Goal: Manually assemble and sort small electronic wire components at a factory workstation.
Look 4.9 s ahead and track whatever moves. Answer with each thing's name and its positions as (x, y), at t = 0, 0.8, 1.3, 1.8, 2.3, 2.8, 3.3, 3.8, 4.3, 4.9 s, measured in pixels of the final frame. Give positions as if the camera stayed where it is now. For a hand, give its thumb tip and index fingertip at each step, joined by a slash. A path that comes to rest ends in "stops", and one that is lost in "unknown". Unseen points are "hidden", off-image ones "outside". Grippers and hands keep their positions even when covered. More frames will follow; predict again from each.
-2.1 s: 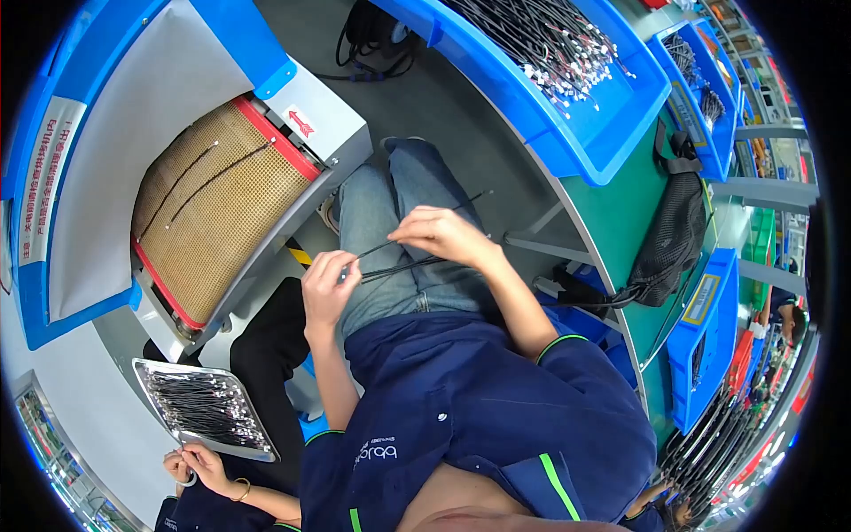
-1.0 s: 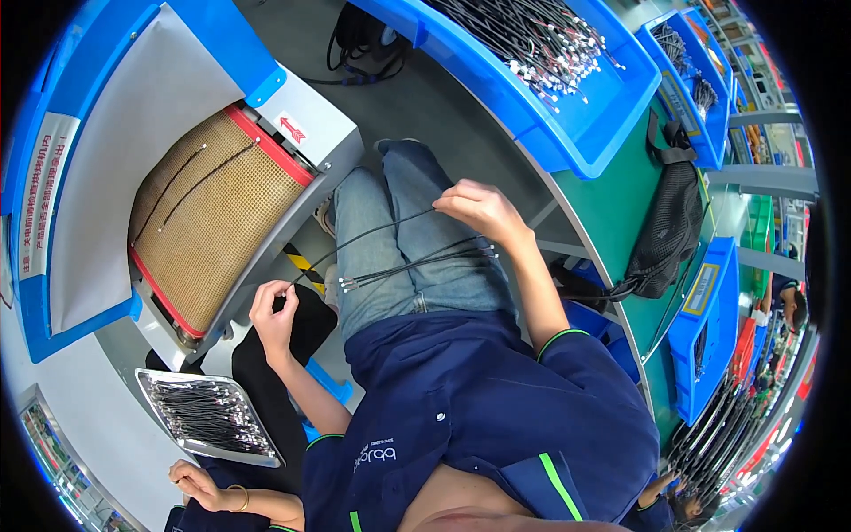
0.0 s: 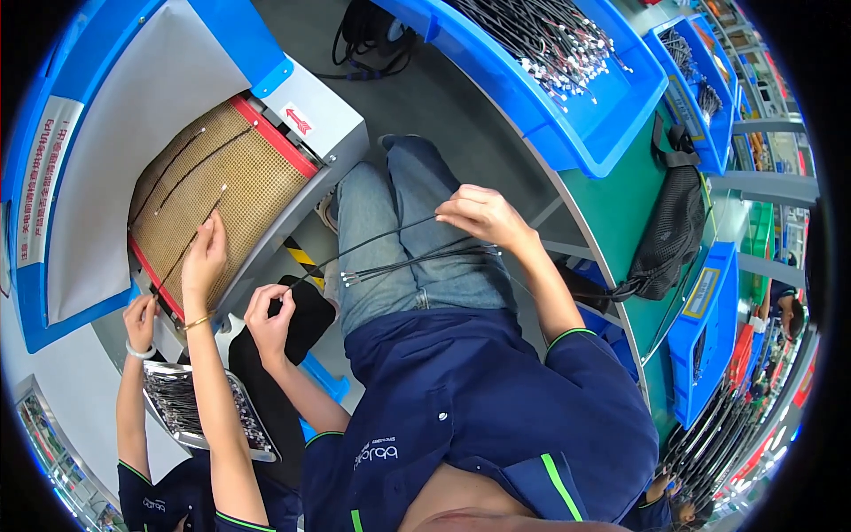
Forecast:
black cable with white connectors: (368, 241) (365, 251) (358, 249) (355, 254) (346, 237) (329, 245) (320, 249) (315, 256) (294, 257) (228, 212)
left hand: (285, 290)/(281, 288) (280, 298)/(275, 295) (273, 297)/(268, 295) (270, 301)/(264, 299) (262, 305)/(257, 301) (224, 324)/(218, 321) (197, 347)/(192, 343) (193, 356)/(189, 353) (200, 336)/(193, 335) (160, 276)/(157, 275)
right hand: (442, 220)/(442, 211) (438, 234)/(440, 226) (431, 237)/(429, 229) (426, 234)/(428, 226) (414, 218)/(409, 212) (378, 233)/(366, 221) (342, 267)/(339, 262) (330, 280)/(333, 275) (315, 255)/(306, 247) (257, 199)/(252, 192)

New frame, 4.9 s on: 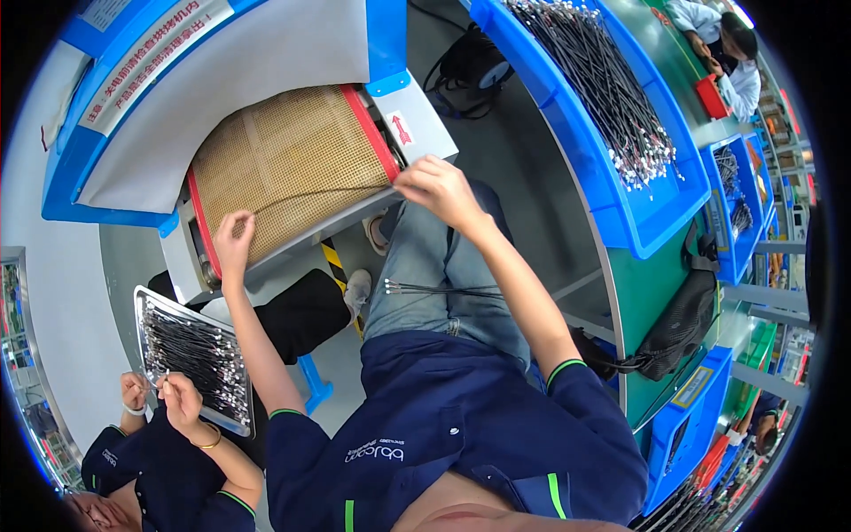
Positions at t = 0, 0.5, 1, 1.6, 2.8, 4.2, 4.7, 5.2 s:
black cable with white connectors: (319, 192) (335, 156) stops
black cable with white connectors: hidden hidden hidden hidden (490, 285) (511, 275) (514, 281) (515, 283)
left hand: (250, 217)/(247, 214) (227, 197)/(216, 186) (480, 295)/(486, 282) (496, 296)/(501, 289) (435, 274)/(433, 264) (469, 290)/(467, 284) stops
right hand: (402, 190)/(403, 183) (401, 177)/(409, 152) outside outside (493, 287)/(493, 281) (483, 288)/(483, 281) stops

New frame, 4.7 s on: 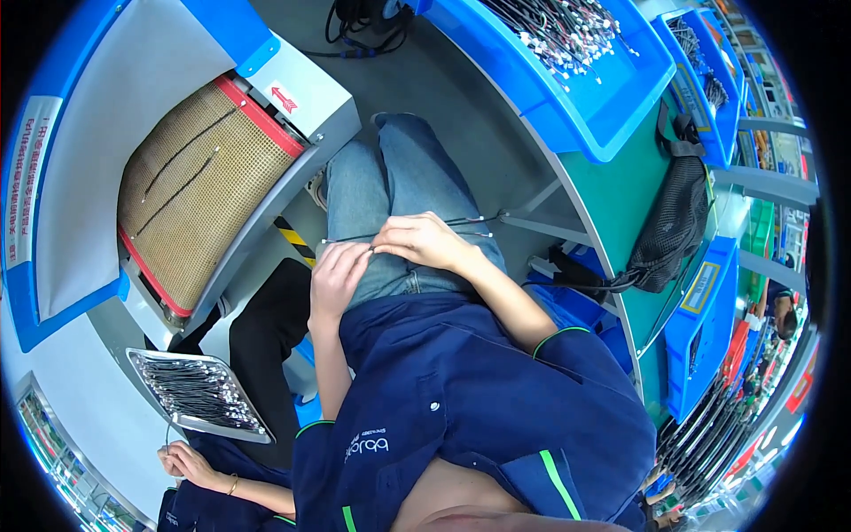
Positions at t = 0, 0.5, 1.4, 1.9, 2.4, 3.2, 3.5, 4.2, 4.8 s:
black cable with white connectors: (425, 230) (428, 232) (486, 261) (516, 322) (553, 334) (505, 223) (391, 191) (337, 193) (284, 207)
left hand: (368, 254)/(365, 245) (366, 256)/(363, 252) (363, 269)/(361, 264) (493, 251)/(492, 245) (550, 226)/(549, 218) (330, 292)/(323, 285) (268, 277)/(261, 275) (246, 264)/(242, 263) (211, 261)/(205, 260)
right hand: (381, 250)/(378, 243) (390, 250)/(383, 243) (563, 261)/(562, 252) (541, 317)/(542, 309) (564, 327)/(563, 319) (574, 225)/(578, 216) (500, 166)/(499, 150) (435, 161)/(439, 151) (382, 179)/(385, 166)

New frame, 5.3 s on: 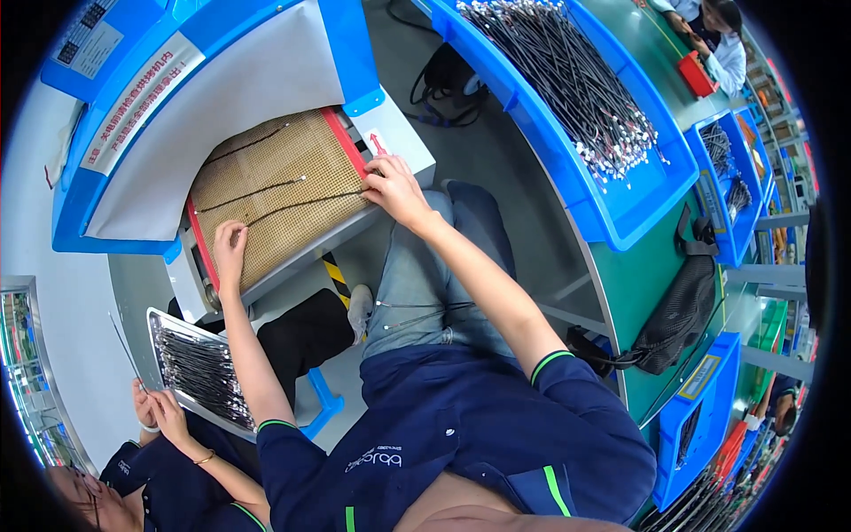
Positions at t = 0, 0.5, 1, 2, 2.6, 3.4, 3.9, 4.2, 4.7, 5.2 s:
black cable with white connectors: (303, 203) (319, 177) stops
black cable with white connectors: (432, 305) (439, 302) (440, 291) (467, 272) (472, 276) (429, 262) (423, 261) (420, 264) (416, 269) (415, 270)
left hand: (243, 227)/(241, 225) (322, 262)/(321, 250) (383, 284)/(385, 276) (417, 279)/(416, 276) (422, 277)/(421, 269) (378, 272)/(377, 268) (361, 275)/(359, 271) (358, 275)/(356, 272) (350, 278)/(349, 274) (347, 283)/(346, 280)
right hand: (367, 193)/(367, 181) (439, 289)/(441, 281) (443, 276)/(443, 271) (435, 279)/(426, 271) (434, 277)/(433, 271) (486, 249)/(484, 243) (494, 243)/(493, 236) (493, 241)/(494, 236) (491, 249)/(492, 244) (490, 253)/(492, 247)

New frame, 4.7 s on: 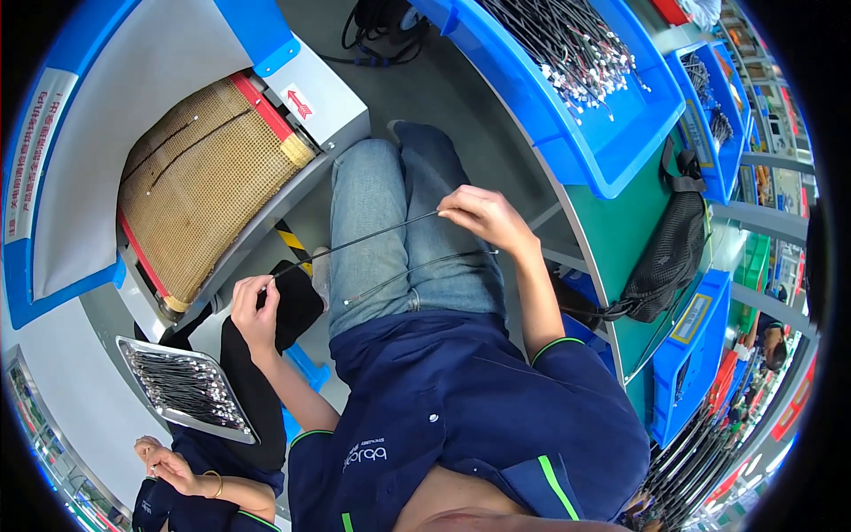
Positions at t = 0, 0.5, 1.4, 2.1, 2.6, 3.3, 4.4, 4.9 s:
black cable with white connectors: (358, 241) (354, 246) (351, 253) (350, 264) (351, 263) (327, 263) (199, 173) (199, 173)
black cable with white connectors: (416, 267) (416, 267) (416, 267) (416, 267) (416, 267) (416, 267) (404, 276) (372, 247)
left hand: (270, 280)/(266, 277) (266, 289)/(263, 286) (263, 295)/(260, 293) (255, 297)/(250, 295) (257, 301)/(253, 299) (238, 297)/(234, 295) (263, 279)/(261, 264) (298, 290)/(299, 285)
right hand: (444, 215)/(445, 207) (443, 222)/(445, 215) (441, 225)/(442, 218) (443, 242)/(440, 234) (443, 239)/(445, 230) (421, 246)/(422, 235) (401, 284)/(401, 272) (428, 240)/(422, 227)

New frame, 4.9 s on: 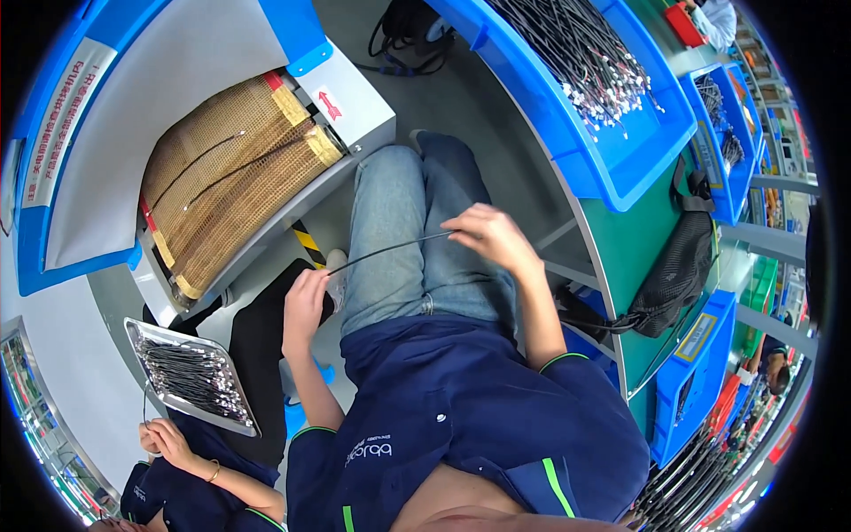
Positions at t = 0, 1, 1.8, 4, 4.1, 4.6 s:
black cable with white connectors: (395, 246) (417, 243) (429, 242) (358, 233) (303, 223) (185, 184)
left hand: (326, 277)/(327, 273) (378, 260)/(373, 252) (376, 254)/(375, 249) (274, 266)/(269, 263) (232, 252)/(229, 249) (162, 224)/(151, 212)
right hand: (454, 237)/(449, 225) (393, 253)/(390, 246) (410, 251)/(409, 242) (439, 224)/(440, 217) (395, 208)/(395, 200) (298, 168)/(291, 147)

